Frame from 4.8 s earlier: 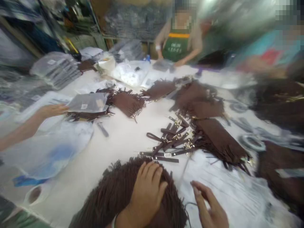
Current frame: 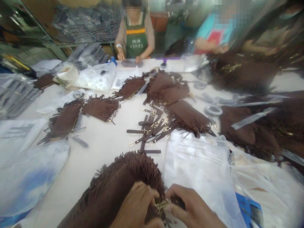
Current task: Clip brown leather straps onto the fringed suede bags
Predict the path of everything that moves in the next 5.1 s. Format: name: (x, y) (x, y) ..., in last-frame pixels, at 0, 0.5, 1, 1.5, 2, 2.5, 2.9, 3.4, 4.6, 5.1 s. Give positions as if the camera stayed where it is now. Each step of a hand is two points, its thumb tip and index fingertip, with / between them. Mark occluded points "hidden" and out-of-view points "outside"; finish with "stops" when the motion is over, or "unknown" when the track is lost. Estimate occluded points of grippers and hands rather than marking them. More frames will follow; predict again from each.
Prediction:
stack of brown fringed suede bags: (119, 193) (113, 189) (111, 199) (110, 213) (108, 218) (114, 209) (114, 206) (115, 205) hidden hidden
brown leather strap with gold clasp: (173, 203) (162, 192) (152, 183) (142, 174) (145, 171) (148, 168) (148, 168) (149, 167) hidden hidden
brown leather strap with gold clasp: hidden hidden (139, 142) (174, 182) (166, 220) (167, 216) (165, 214) (161, 215) hidden hidden
brown leather strap with gold clasp: (152, 151) (152, 151) (152, 151) (152, 151) (152, 151) (152, 151) (152, 151) (152, 151) (147, 145) (149, 146)
left hand: (155, 220)/(156, 205) (144, 190)/(147, 194) unknown
right hand: (166, 209)/(167, 205) (136, 151)/(138, 152) (131, 143)/(132, 141) (175, 178)/(170, 184) (163, 211)/(162, 220) (164, 222)/(161, 219) (160, 226)/(160, 215) (160, 219)/(162, 216) (140, 145)/(136, 144) (143, 148)/(142, 148)

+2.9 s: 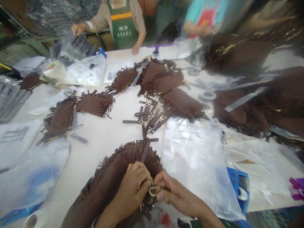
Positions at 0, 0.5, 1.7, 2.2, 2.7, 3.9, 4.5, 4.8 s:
stack of brown fringed suede bags: (115, 186) (116, 185) hidden hidden (119, 178) (121, 183) (123, 177) (117, 181)
brown leather strap with gold clasp: (145, 152) (145, 152) hidden hidden (122, 154) (125, 153) (119, 152) (120, 153)
brown leather strap with gold clasp: (161, 187) (159, 189) hidden hidden (146, 151) (147, 155) (145, 152) (143, 154)
brown leather strap with gold clasp: (150, 140) (150, 140) (145, 134) (147, 136) (170, 143) (165, 186) (158, 185) (154, 180)
right hand: (157, 196)/(157, 188) (158, 192)/(160, 189) (137, 134)/(134, 134) (141, 137)/(140, 137) (166, 144)/(163, 148) (157, 191)/(158, 191) (152, 185)/(154, 192) (149, 183)/(152, 186)

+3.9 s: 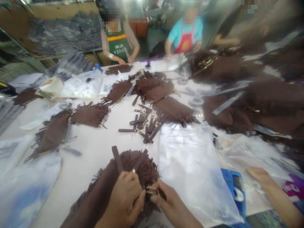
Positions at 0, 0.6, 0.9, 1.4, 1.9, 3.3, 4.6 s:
stack of brown fringed suede bags: (113, 191) (116, 185) (109, 188) (109, 189) (105, 189) (101, 198) (106, 183)
brown leather strap with gold clasp: (117, 160) (111, 159) (113, 160) (112, 161) (111, 161) (108, 159) (110, 162)
brown leather strap with gold clasp: (140, 160) (138, 158) (135, 160) (129, 170) (133, 161) (133, 156) (136, 156)
brown leather strap with gold clasp: (161, 193) (154, 191) (148, 186) (149, 188) (144, 191) (144, 194) (139, 172)
left hand: (140, 192)/(139, 200) (134, 189)/(138, 185) (131, 197)/(137, 199) (122, 197)/(127, 195) (132, 197)/(136, 201) (137, 186)/(137, 194) (139, 185)/(139, 182)
right hand: (150, 197)/(152, 197) (146, 192)/(149, 199) (143, 190)/(146, 193) (144, 193)/(143, 195) (139, 196)/(145, 196) (144, 180)/(143, 187) (136, 173)/(136, 171)

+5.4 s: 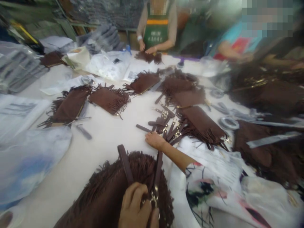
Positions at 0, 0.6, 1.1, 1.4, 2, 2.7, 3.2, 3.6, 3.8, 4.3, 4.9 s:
stack of brown fringed suede bags: (127, 202) (132, 208) (133, 209) (128, 215) outside (117, 218) (113, 221) (113, 216) (113, 214) (120, 202) (125, 192)
brown leather strap with gold clasp: (131, 169) (134, 170) (131, 170) (139, 166) (133, 177) (118, 172) (119, 170) (120, 169) (121, 168) (125, 170) (123, 168)
brown leather strap with gold clasp: (158, 172) (157, 172) (150, 172) (152, 169) (142, 171) (144, 166) (145, 167) (147, 166) (147, 165) (144, 168) (130, 166)
brown leather strap with gold clasp: (162, 184) (161, 172) (155, 175) (156, 172) (151, 173) (149, 166) (149, 167) (149, 167) (149, 166) (148, 166) (141, 169)
brown leather strap with gold clasp: hidden hidden (163, 148) (186, 177) outside outside outside outside outside outside (147, 164)
right hand: (147, 145)/(146, 141) (149, 146)/(147, 141) (150, 144)/(150, 141) (187, 160)/(181, 160) (162, 227)/outside outside (167, 224)/(164, 226) (163, 210)/(160, 214) (161, 205)/(158, 208) (163, 206)/(162, 197) (158, 153)/(156, 154)

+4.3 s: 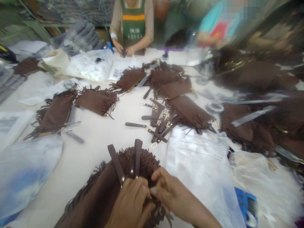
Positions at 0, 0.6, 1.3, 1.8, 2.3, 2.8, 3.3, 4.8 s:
stack of brown fringed suede bags: (113, 191) (118, 182) (114, 203) (114, 212) (117, 204) (119, 200) (117, 198) (111, 225)
brown leather strap with gold clasp: (116, 163) (115, 162) (122, 158) (123, 165) (125, 159) (126, 159) (125, 161) (128, 162)
brown leather strap with gold clasp: (134, 158) (122, 159) (127, 156) (132, 155) (138, 158) (139, 156) (137, 157) (139, 160)
brown leather strap with gold clasp: (138, 156) (132, 160) (136, 157) (139, 161) (143, 157) (144, 156) (143, 158) (144, 160)
brown leather strap with gold clasp: (164, 206) (137, 155) (141, 155) (144, 162) (148, 160) (149, 158) (149, 159) (155, 168)
brown leather strap with gold clasp: (164, 134) (163, 133) (172, 186) (170, 216) (175, 212) (171, 220) outside outside
left hand: (150, 199)/(148, 202) (142, 192)/(145, 192) (149, 195)/(143, 205) (151, 200)/(144, 210) (155, 206)/(159, 194) (151, 201)/(161, 208) (155, 213)/(159, 212) (151, 204)/(162, 201)
right hand: (153, 187)/(153, 181) (150, 145)/(149, 146) (164, 178)/(162, 181) (164, 216)/(162, 213) (170, 209)/(168, 215) (157, 227)/(152, 221) (162, 214)/(171, 225) outside

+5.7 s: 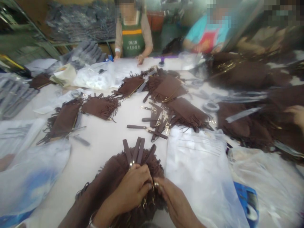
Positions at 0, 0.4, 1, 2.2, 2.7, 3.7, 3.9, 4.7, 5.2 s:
stack of brown fringed suede bags: (116, 190) (115, 191) (116, 193) (119, 170) (119, 175) (118, 191) (119, 191) (126, 191) (126, 186)
brown leather strap with gold clasp: (150, 155) (150, 154) (151, 154) (144, 151) (145, 152) (146, 152) (147, 152) stops
brown leather strap with gold clasp: (136, 127) (136, 127) (136, 127) (136, 127) (137, 123) (159, 174) (161, 180) (170, 187) (175, 196)
left hand: (148, 183)/(150, 186) (149, 181)/(149, 185) (150, 180)/(149, 184) (154, 173)/(149, 178) unknown
right hand: (163, 191)/(154, 182) (162, 193)/(153, 180) (160, 190)/(153, 177) (137, 140)/(137, 139) (143, 126)/(145, 126) (161, 179)/(159, 173) (159, 181)/(157, 186) (171, 185)/(164, 189) (174, 192)/(168, 195)

